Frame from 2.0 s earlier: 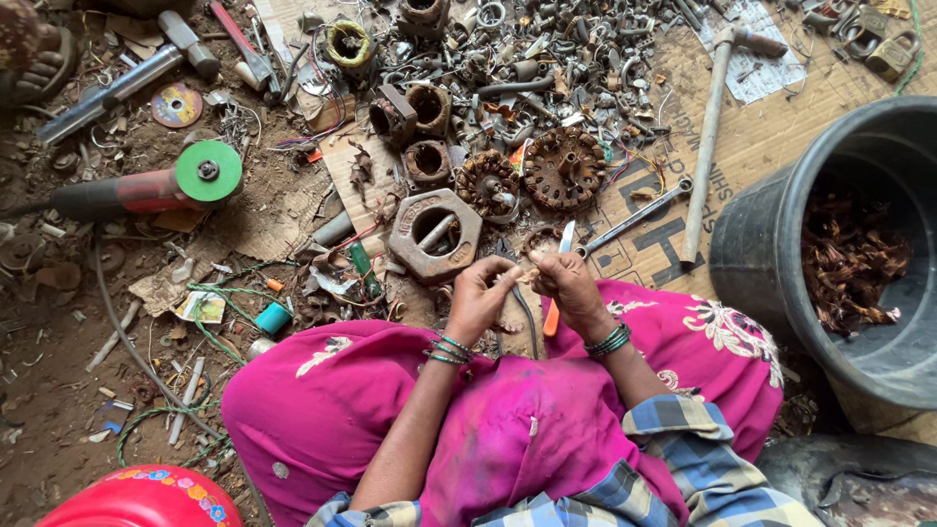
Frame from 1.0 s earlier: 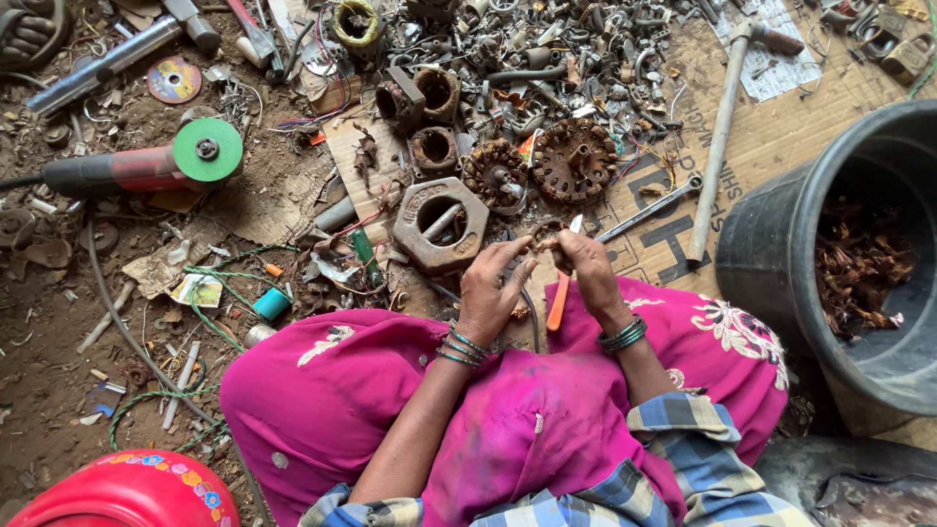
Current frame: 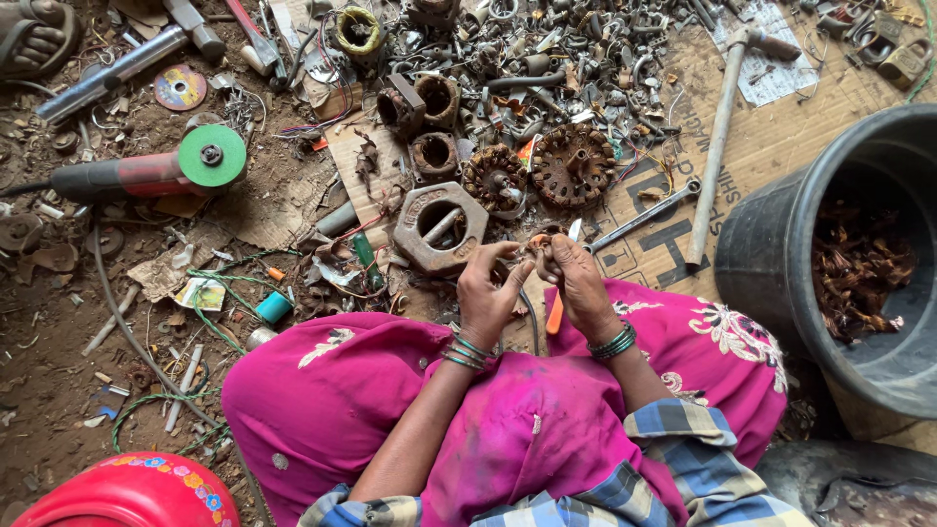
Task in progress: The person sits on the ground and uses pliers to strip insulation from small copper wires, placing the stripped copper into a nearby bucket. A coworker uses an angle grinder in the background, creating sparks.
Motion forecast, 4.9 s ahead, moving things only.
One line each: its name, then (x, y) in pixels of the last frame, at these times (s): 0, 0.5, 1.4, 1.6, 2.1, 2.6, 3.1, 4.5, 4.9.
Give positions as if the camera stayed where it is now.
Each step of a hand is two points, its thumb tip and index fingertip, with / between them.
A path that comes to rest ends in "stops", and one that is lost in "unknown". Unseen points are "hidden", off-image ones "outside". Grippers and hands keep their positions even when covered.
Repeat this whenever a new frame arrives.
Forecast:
small copper wire bundle: (539, 249) (530, 253) (528, 250) (519, 257) (514, 254) (518, 255) (519, 249) (514, 249) (526, 247)
left hand: (529, 264)/(517, 249) (523, 263)/(523, 248) (517, 261)/(518, 250) (503, 254)/(501, 249) (499, 251)/(502, 242) (510, 257)/(510, 246) (511, 253)/(511, 246) (504, 252)/(503, 244) (522, 265)/(521, 251)
right hand: (558, 238)/(544, 253) (547, 242)/(535, 260) (546, 242)/(538, 262) (544, 245)/(538, 268) (528, 252)/(524, 269) (533, 255)/(516, 260) (534, 244)/(519, 253) (527, 255)/(521, 247) (542, 242)/(537, 236)

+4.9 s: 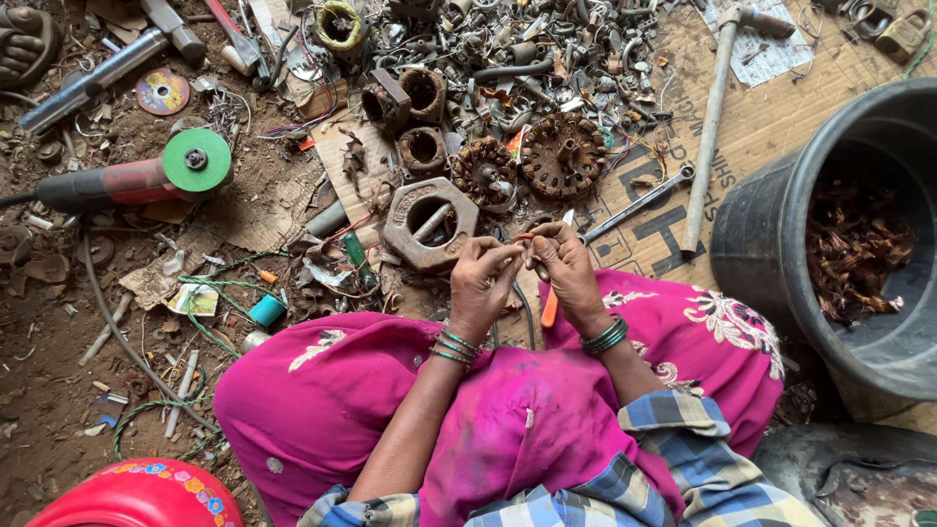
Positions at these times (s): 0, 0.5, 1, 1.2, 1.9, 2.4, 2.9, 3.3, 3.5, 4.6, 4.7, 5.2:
small copper wire bundle: (523, 244) (513, 248) (529, 251) (509, 249) (515, 257) (509, 251) (482, 257) (506, 263) (509, 271) (687, 247) (807, 217) hidden
left hand: (519, 262)/(518, 249) (502, 254)/(508, 252) (517, 265)/(515, 266) (490, 250)/(487, 249) (500, 262)/(512, 245) (496, 249)/(501, 242) (473, 241)/(474, 233) (490, 253)/(498, 243) (500, 261)/(506, 263) (420, 226)/(415, 225) (418, 231)/(414, 227) (415, 220)/(418, 206)
right hand: (539, 240)/(533, 234) (521, 256)/(523, 239) (552, 239)/(547, 243) (540, 240)/(532, 248) (539, 246)/(529, 249) (526, 253)/(513, 254) (492, 276)/(494, 271) (522, 270)/(512, 265) (523, 276)/(518, 269) (709, 272)/(696, 264) (807, 255)/(798, 239) (881, 205)/(873, 192)

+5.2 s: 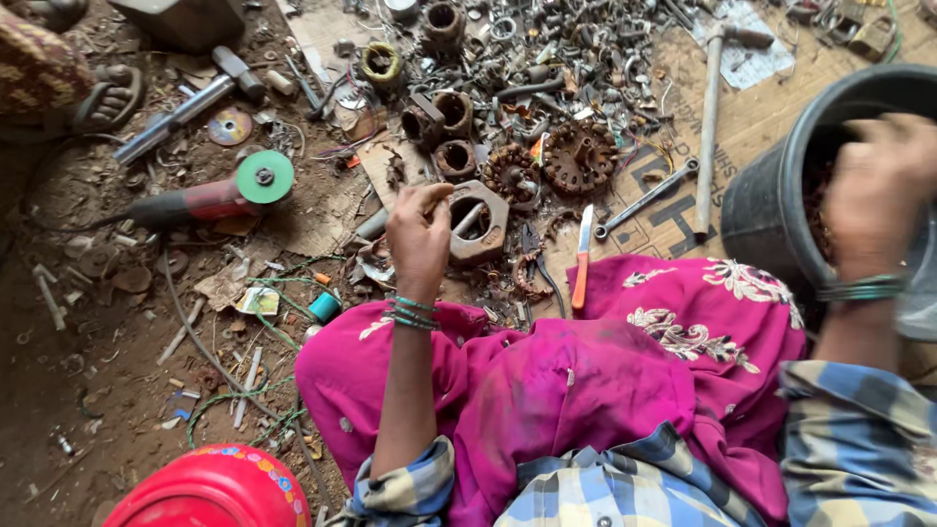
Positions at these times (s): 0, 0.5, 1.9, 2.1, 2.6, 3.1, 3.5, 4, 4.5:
curved copper winding with paper and string: (526, 278) (526, 278) (552, 252) (558, 250) (507, 218) (457, 213) (482, 211) (496, 196) (517, 206)
left hand: (444, 201)/(446, 189) (476, 198)/(458, 175) (546, 235)/(553, 243) (549, 241)/(558, 236) (482, 206)/(495, 210) (432, 194)/(440, 193) (462, 197)/(468, 191) (486, 200)/(484, 184) (501, 208)/(500, 194)
right hand: (837, 156)/(830, 147) (551, 245)/(544, 227) (593, 189)/(585, 193) (584, 189)/(578, 196) (546, 222)/(539, 197) (561, 255)/(556, 263) (680, 162)/(680, 170) (536, 246)/(523, 228) (576, 204)/(566, 208)

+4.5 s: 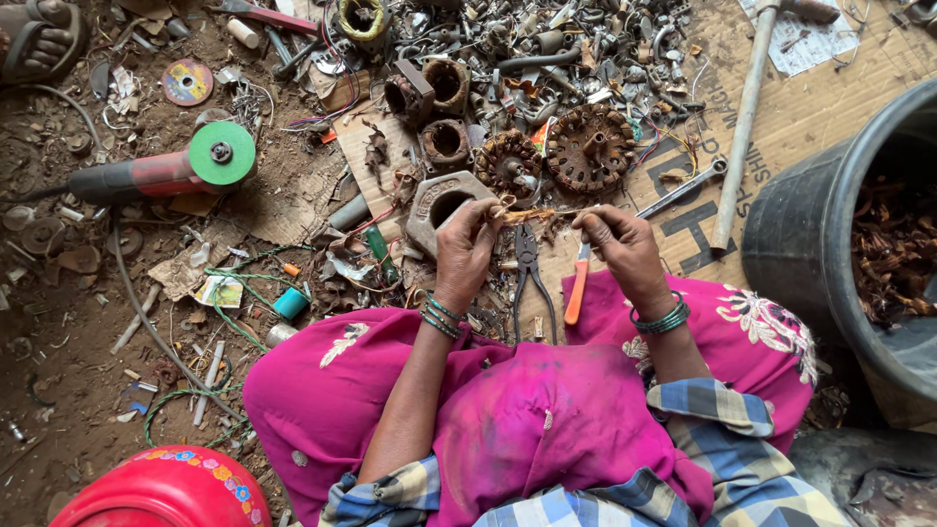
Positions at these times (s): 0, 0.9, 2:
curved copper winding with paper and string: (520, 217) (541, 257) (470, 206)
left hand: (501, 219)/(501, 203) (531, 256)/(533, 248) (491, 216)/(480, 211)
right hand: (587, 220)/(575, 223) (629, 198)/(618, 203) (545, 283)/(532, 294)

